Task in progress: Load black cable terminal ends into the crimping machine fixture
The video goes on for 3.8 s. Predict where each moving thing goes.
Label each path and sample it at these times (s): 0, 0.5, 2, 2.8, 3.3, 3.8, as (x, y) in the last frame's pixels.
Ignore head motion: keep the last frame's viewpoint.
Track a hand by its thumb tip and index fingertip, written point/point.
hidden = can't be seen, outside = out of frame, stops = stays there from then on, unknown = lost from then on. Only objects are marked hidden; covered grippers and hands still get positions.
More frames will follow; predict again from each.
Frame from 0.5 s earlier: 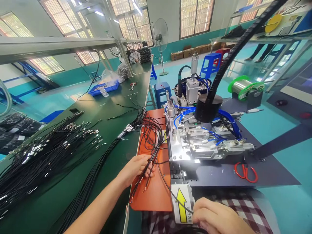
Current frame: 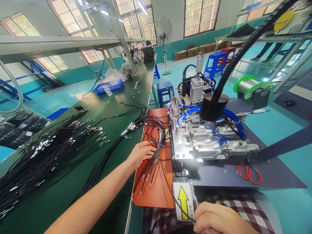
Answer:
black cable with stripped wire end: hidden hidden (182, 191) (173, 188) (170, 185) (164, 167)
left hand: (156, 147)/(154, 145) (159, 158)/(154, 154) (153, 168)/(155, 155) (165, 163)/(168, 158) (165, 159)/(167, 153) (192, 177)/(195, 182)

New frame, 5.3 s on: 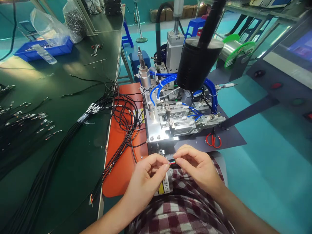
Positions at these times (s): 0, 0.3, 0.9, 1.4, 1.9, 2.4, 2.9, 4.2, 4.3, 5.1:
left hand: (171, 165)/(170, 170) (173, 171)/(173, 175) (175, 178)/(176, 183) (169, 160)/(166, 165) (169, 162)/(166, 165) (170, 161)/(167, 162) (169, 161)/(167, 161) (169, 161)/(165, 167) (168, 161)/(166, 167) (170, 163)/(167, 169)
right hand: (175, 159)/(173, 160) (176, 166)/(177, 170) (179, 168)/(178, 175) (177, 159)/(175, 161) (173, 163)/(168, 163) (173, 163)/(171, 168) (172, 161)/(171, 163) (169, 162)/(170, 165) (171, 162)/(170, 166) (172, 164)/(175, 170)

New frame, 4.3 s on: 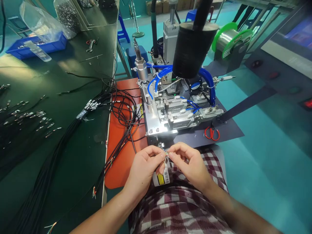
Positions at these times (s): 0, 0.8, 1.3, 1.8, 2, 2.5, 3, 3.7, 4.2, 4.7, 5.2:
left hand: (167, 152)/(165, 158) (168, 153)/(165, 160) (167, 155)/(165, 161) (167, 155)/(165, 160) (166, 153)/(164, 159) (167, 154)/(165, 159) (167, 153)/(164, 160) (167, 153)/(164, 159) (167, 152)/(164, 156) (158, 152)/(165, 149) (154, 151)/(162, 147)
right hand: (169, 153)/(169, 156) (170, 154)/(173, 160) (165, 163)/(166, 165) (167, 157)/(170, 161) (168, 156)/(171, 160) (166, 156)/(170, 160) (166, 155)/(169, 159) (167, 153)/(167, 157) (166, 149)/(170, 156) (166, 143)/(171, 148) (163, 142)/(168, 147)

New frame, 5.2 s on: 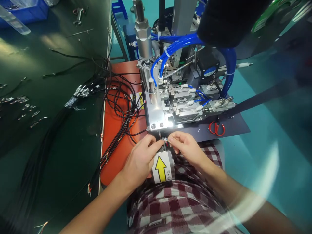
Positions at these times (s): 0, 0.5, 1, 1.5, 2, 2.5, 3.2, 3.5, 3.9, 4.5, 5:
black cable with stripped wire end: (134, 141) (134, 141) (134, 142) (134, 141) (134, 141) (134, 140) (134, 141) (134, 141) (134, 141) (133, 141) (131, 135)
right hand: (166, 138)/(171, 144) (167, 137)/(170, 143) (167, 138)/(170, 142) (168, 138)/(170, 143) (167, 138)/(170, 144) (168, 138)/(169, 143) (168, 137)/(170, 142) (166, 139)/(166, 141) (169, 138)/(170, 142) (166, 144)/(168, 149) (169, 139)/(171, 144)

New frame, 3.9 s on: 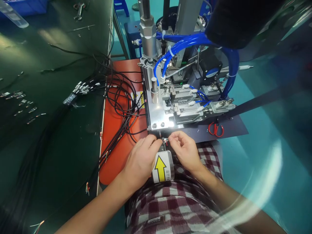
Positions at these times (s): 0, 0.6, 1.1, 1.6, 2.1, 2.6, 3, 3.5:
black cable with stripped wire end: (134, 140) (133, 140) (131, 134) (134, 139) (134, 138) (134, 138) (135, 138) (132, 138)
left hand: (157, 148)/(162, 144) (157, 148)/(162, 144) (157, 146)/(162, 143) (158, 148)/(165, 142) (156, 148)/(165, 141) (155, 148)/(165, 142) (154, 147)/(165, 141) (133, 159)/(145, 146)
right hand: (169, 138)/(170, 142) (167, 144)/(168, 148) (169, 139)/(171, 143) (168, 134)/(170, 141) (172, 133)/(169, 142) (168, 136)/(169, 143) (168, 136)/(169, 142) (182, 143)/(180, 151)

